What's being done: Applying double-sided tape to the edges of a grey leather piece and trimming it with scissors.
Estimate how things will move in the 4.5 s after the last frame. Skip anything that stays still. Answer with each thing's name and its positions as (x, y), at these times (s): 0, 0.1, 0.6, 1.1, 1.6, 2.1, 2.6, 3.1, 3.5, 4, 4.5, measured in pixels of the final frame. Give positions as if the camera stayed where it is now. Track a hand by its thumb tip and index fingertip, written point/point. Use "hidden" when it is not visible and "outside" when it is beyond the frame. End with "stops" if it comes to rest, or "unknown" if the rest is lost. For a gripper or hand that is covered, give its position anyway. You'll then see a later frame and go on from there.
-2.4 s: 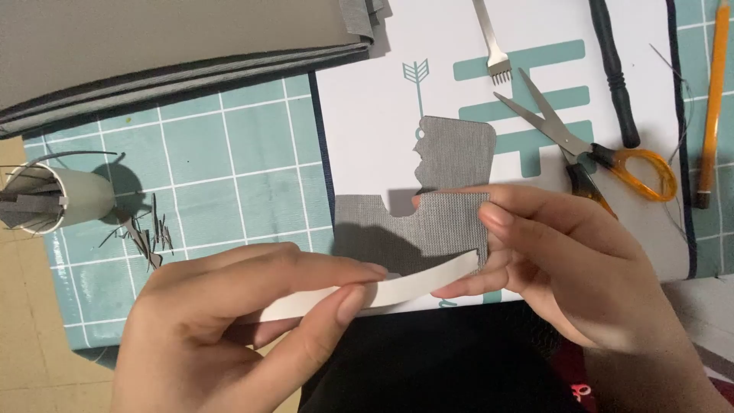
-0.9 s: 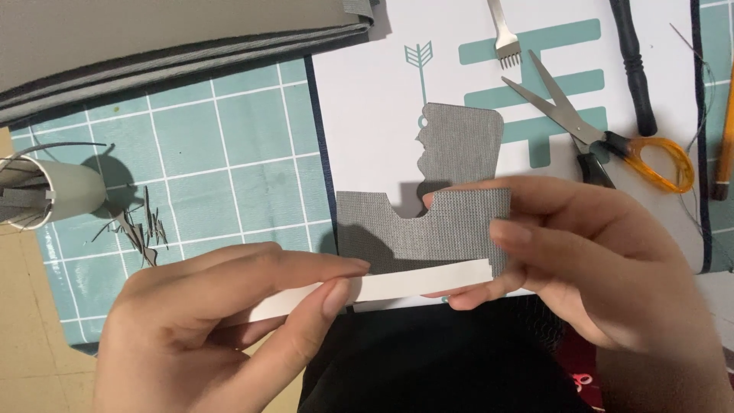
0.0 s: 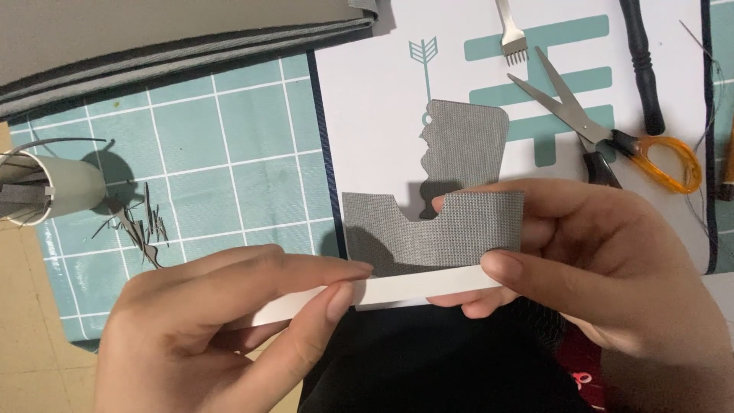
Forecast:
notched grey leather piece: (434, 237) (432, 237) (435, 240) (440, 245) (450, 243) (448, 253) (449, 238) (444, 218) (451, 195) (449, 191) (441, 194)
roll of double-sided tape: (247, 317) (248, 318) (258, 320) (271, 317) (290, 305) (306, 306) (314, 303) (322, 294) (336, 302) (313, 288) (319, 278)
long white tape strip: (430, 283) (429, 283) (433, 285) (439, 286) (446, 286) (453, 299) (454, 274) (459, 248) (460, 220) (454, 221) (447, 222)
left hand: (351, 291)/(362, 281) (353, 290)/(364, 280) (356, 289)/(368, 280) (360, 292)/(371, 279) (363, 289)/(369, 253) (375, 297)/(393, 246) (381, 288)/(383, 288) (385, 277)/(402, 240) (365, 310)/(340, 200) (359, 280)/(327, 204) (368, 270)/(338, 193)
right hand: (486, 261)/(445, 201) (485, 264)/(441, 200) (490, 265)/(447, 209) (494, 268)/(455, 218) (500, 263)/(457, 215) (507, 267)/(463, 230) (512, 248)/(469, 202) (450, 260)/(442, 265) (455, 222)/(454, 244) (455, 212)/(450, 224) (447, 207)/(430, 221)

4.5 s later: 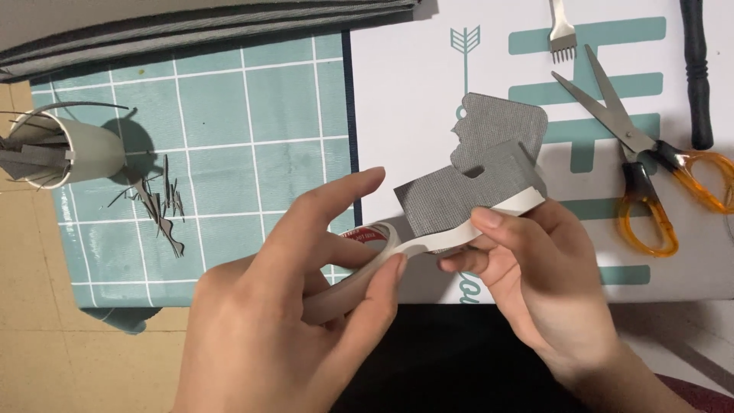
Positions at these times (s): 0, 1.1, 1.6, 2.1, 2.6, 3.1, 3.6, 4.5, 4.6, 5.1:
notched grey leather piece: (470, 195) (458, 162) (474, 158) (505, 162) (505, 161) (504, 160) (494, 167) (445, 188) stops
roll of double-sided tape: (346, 273) (354, 234) (348, 228) (356, 227) (360, 232) (363, 245) (356, 250) (288, 118) stops
orange-handled scissors: (637, 140) (637, 140) (598, 204) (562, 264) (529, 319) (471, 302) (470, 292) (654, 154) (647, 148) (648, 145)
long white tape strip: (479, 225) (472, 179) (491, 173) (531, 179) (533, 176) (530, 177) (515, 185) (463, 204) stops
left hand: (396, 269)/(373, 186) (386, 228)/(380, 160) (395, 210)/(389, 152) (416, 205)/(409, 159) (418, 208)/(415, 162) (420, 223)/(413, 171) (410, 229)/(408, 179) (331, 155)/(330, 136) (334, 162)/(332, 138) (439, 263)/(451, 212)
right hand: (476, 209)/(456, 221) (634, 228)/(672, 185) unknown

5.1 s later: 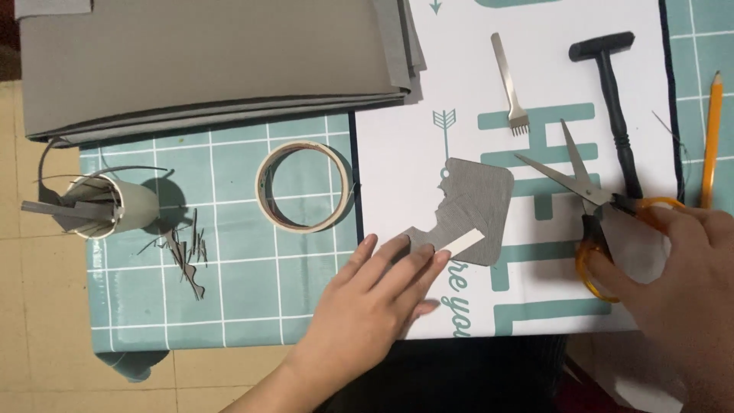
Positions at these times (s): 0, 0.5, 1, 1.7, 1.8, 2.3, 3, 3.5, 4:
notched grey leather piece: (440, 233) (440, 233) (435, 232) (442, 234) (442, 234) (455, 231) (457, 221) stops
roll of double-sided tape: (304, 186) (304, 186) (304, 186) (319, 192) (362, 212) (401, 151) (422, 168) (422, 162) (419, 173)
long white tape strip: (456, 245) (456, 245) (441, 250) (451, 247) (451, 247) (473, 240) (473, 224) stops
left hand: (433, 299)/(441, 254) (428, 313)/(434, 263) (399, 306)/(408, 274) (357, 230)/(346, 227) (384, 263)/(373, 253) (439, 204)/(412, 210) (454, 215)/(434, 201) (457, 217)/(441, 195) (449, 209)/(443, 165)
right hand: (597, 251)/(649, 208) (553, 254)/(581, 220) (465, 239)/(479, 236) (489, 235)/(490, 229) (474, 251)/(467, 227) (440, 256)/(493, 201) (528, 165)/(516, 147) (512, 212)/(528, 206) (563, 221)/(572, 227)

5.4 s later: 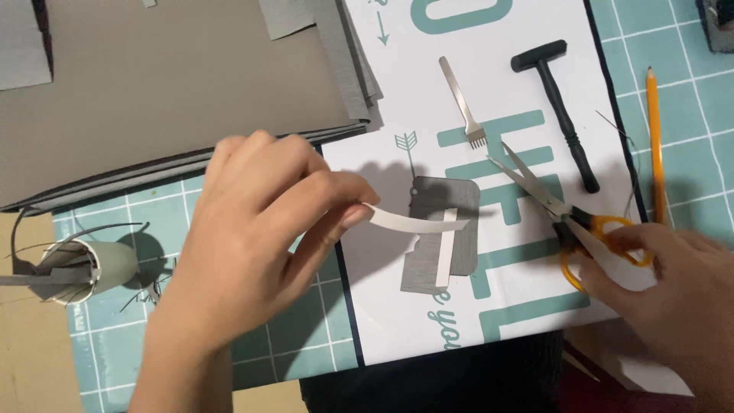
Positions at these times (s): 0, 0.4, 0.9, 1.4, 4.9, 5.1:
roll of double-sided tape: hidden (328, 214) (339, 263) (338, 269) (306, 242) (319, 228)
orange-handled scissors: (559, 209) (658, 258) (557, 356) (544, 356) (591, 358) (569, 265)
left hand: (359, 199)/(360, 198) (357, 212)/(371, 213) (359, 262)/(375, 262) (358, 265)/(375, 267) (350, 231)/(349, 218) (352, 223)/(345, 207)
right hand: (579, 262)/(612, 238) (595, 317)/(603, 292) outside/(591, 383) outside/(594, 381) outside/(609, 378) (553, 316)/(577, 306)

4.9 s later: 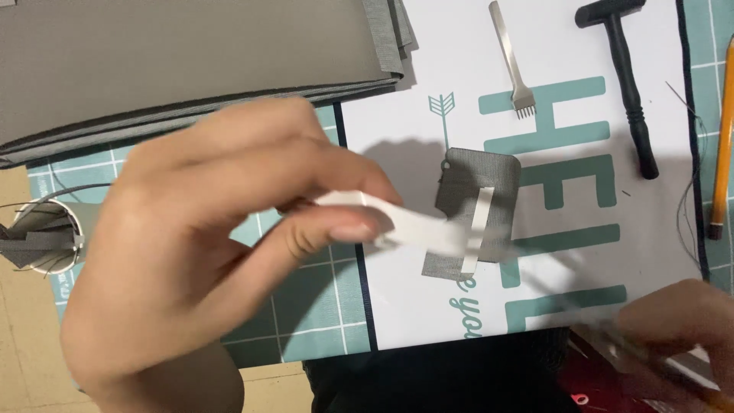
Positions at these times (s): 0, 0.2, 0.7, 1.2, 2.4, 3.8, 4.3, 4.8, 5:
roll of double-sided tape: (338, 216) (351, 199) (415, 199) (424, 206) (411, 196) (271, 205) stops
orange-handled scissors: (619, 350) (605, 251) (543, 306) (529, 302) (530, 284) (522, 295) (520, 291) (608, 173) (609, 176)
narrow white tape strip: hidden hidden (576, 179) (589, 186) hidden (496, 256) (523, 242) (520, 197) (528, 217)
narrow white tape strip: hidden hidden (565, 163) (607, 160) hidden (486, 252) (511, 237) (507, 191) (515, 211)
left hand: (397, 204)/(394, 187) (398, 194)/(387, 172) (457, 194)/(454, 171) (482, 206)/(475, 173) (457, 193)/(451, 162) (427, 213)/(425, 226) (518, 266)/(496, 273) (503, 210)/(508, 224) (511, 228)/(508, 245)
right hand: (643, 410)/(632, 369) (579, 303)/(605, 294) (547, 318)/(536, 344) (495, 363)/(526, 371) (503, 335)/(513, 344) (533, 340)/(582, 311) (538, 338)/(576, 307) (591, 241)/(637, 233) (595, 245)/(625, 218)

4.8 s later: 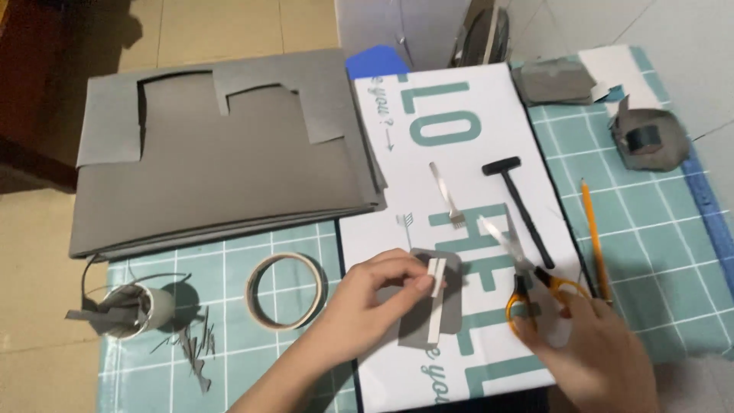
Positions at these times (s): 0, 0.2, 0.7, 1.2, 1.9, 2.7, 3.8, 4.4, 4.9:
narrow white tape strip: (439, 275) (447, 288) (451, 291) (458, 294) (447, 276) (430, 269) stops
narrow white tape strip: (431, 272) (439, 284) (435, 285) (397, 251) (406, 233) (392, 220) stops
left hand: (428, 283)/(437, 294) (436, 294)/(440, 308) (431, 295)/(439, 302) (393, 247)/(409, 252) (427, 270)/(417, 235) (415, 265)/(402, 224) (416, 265)/(399, 228) (417, 267)/(402, 229) (413, 272)/(399, 228)
right hand: (516, 316)/(553, 311) (514, 316)/(536, 298) (462, 301)/(467, 293) (482, 290)/(485, 298) (474, 278)/(467, 286) (449, 276)/(452, 281) (444, 280)/(452, 283) (438, 289)/(451, 277) (435, 286)/(444, 272)

